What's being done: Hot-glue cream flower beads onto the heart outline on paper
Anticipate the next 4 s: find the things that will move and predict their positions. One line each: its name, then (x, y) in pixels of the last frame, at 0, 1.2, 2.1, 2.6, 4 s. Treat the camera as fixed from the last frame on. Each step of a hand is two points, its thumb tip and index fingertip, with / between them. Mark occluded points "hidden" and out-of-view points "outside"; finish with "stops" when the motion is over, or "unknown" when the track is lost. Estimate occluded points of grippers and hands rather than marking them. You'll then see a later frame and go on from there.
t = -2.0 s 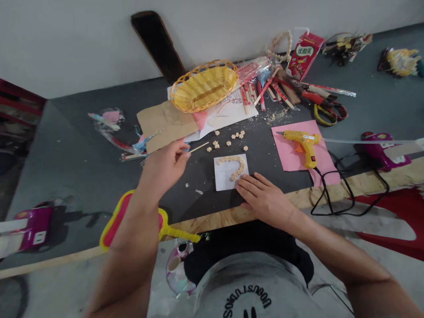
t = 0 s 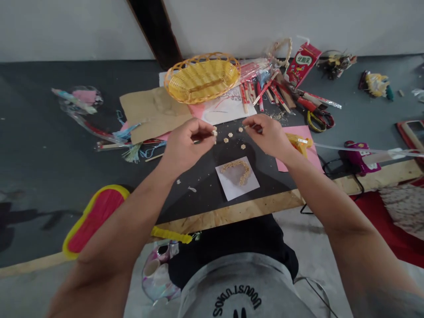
yellow hot glue gun: (299, 143) (308, 137) (299, 165) (298, 167) (295, 170)
cream flower bead: (215, 132) (220, 145) (252, 160) stops
left hand: (216, 139)/(214, 134) (225, 152)/(219, 142) (254, 160)/(251, 156) (257, 165)/(251, 160) (257, 166)/(250, 161)
right hand: (249, 130)/(243, 127) (304, 152)/(306, 146) (300, 178)/(295, 169) (299, 179)/(293, 172) (294, 182)/(290, 176)

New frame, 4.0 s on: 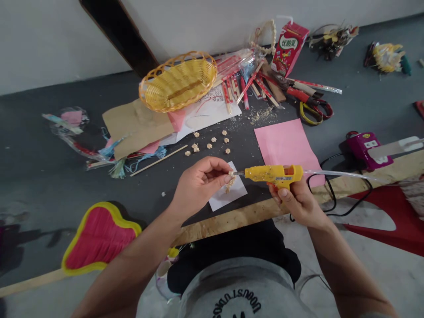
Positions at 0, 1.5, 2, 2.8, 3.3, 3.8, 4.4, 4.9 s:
yellow hot glue gun: (280, 177) (281, 180) (282, 181) (296, 138) (292, 141) stops
cream flower bead: (231, 173) (231, 175) (230, 176) (203, 199) (207, 199) (205, 204) (202, 206) (209, 189)
left hand: (234, 176)/(228, 171) (236, 176)/(225, 171) (235, 178)/(224, 173) (203, 201)/(197, 197) (208, 202)/(201, 195) (206, 207)/(198, 198) (197, 208)/(194, 202) (203, 218)/(209, 202)
right hand: (280, 191)/(276, 184) (280, 194)/(273, 191) (280, 196)/(273, 193) (290, 143)/(298, 144) (222, 206)/(220, 202) (204, 207)/(207, 206) (200, 215)/(203, 209) (213, 191)/(212, 192)

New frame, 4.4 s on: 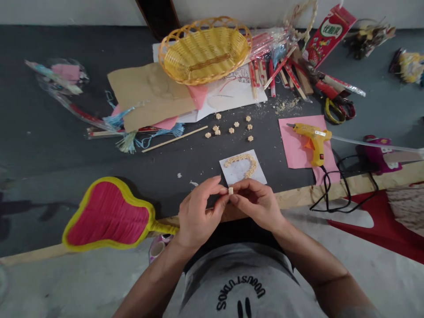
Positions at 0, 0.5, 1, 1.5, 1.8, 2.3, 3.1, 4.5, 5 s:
cream flower bead: (231, 190) (235, 173) (232, 174) (231, 172) stops
left hand: (223, 191)/(223, 185) (222, 202)/(229, 187) (234, 215)/(234, 189) (235, 213)/(234, 188) (233, 211)/(234, 189) (231, 210)/(234, 188) (228, 206)/(232, 187) (233, 197)/(234, 174) (237, 205)/(240, 189)
right hand: (230, 198)/(230, 192) (239, 176)/(237, 177) (235, 175)/(237, 177) (232, 173)/(236, 176) (231, 174)/(237, 175) (230, 172)/(236, 177) (249, 200)/(238, 195) (258, 198)/(249, 197) (259, 201)/(250, 200)

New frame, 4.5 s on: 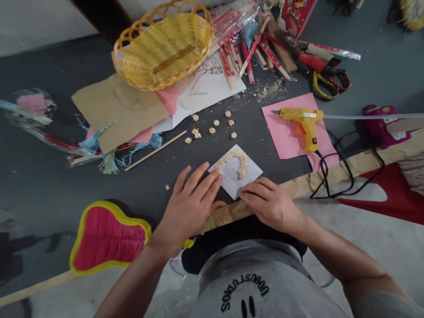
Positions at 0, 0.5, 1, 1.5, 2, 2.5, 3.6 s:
left hand: (225, 201)/(223, 177) (230, 209)/(231, 191) (242, 218)/(242, 198) (240, 217)/(240, 198) (245, 218)/(243, 200) (242, 216)/(244, 199) (142, 200)/(155, 199)
right hand: (250, 199)/(241, 199) (251, 202)/(242, 202) (285, 173)/(293, 191) (258, 178)/(253, 169) (260, 171)/(259, 175) (252, 190)/(246, 187) (229, 63)/(226, 69)

